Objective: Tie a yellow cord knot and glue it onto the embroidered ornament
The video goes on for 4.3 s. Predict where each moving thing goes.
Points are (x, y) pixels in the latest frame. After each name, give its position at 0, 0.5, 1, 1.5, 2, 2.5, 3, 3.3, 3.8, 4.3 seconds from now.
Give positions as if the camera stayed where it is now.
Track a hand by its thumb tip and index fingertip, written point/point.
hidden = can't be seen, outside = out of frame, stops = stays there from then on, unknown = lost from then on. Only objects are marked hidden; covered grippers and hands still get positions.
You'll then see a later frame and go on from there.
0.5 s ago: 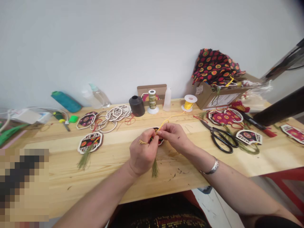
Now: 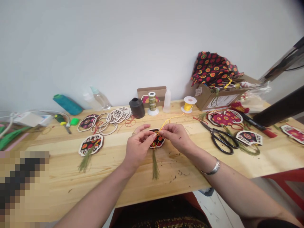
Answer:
left hand: (154, 134)/(155, 134) (157, 137)/(158, 137) (156, 139)/(160, 138) (154, 135)/(157, 131) (157, 138)/(159, 137) (159, 140)/(157, 141) (159, 144)/(157, 144) (161, 145)/(157, 146) (161, 144)/(160, 143) (158, 138)/(157, 138)
right hand: (157, 132)/(161, 135) (158, 132)/(161, 135) (157, 134)/(160, 136) (157, 135)/(159, 136) (158, 136)/(158, 138) (158, 137)/(159, 140) (156, 140)/(158, 141) (157, 141)/(159, 143) (157, 141)/(159, 142) (158, 136)/(158, 137)

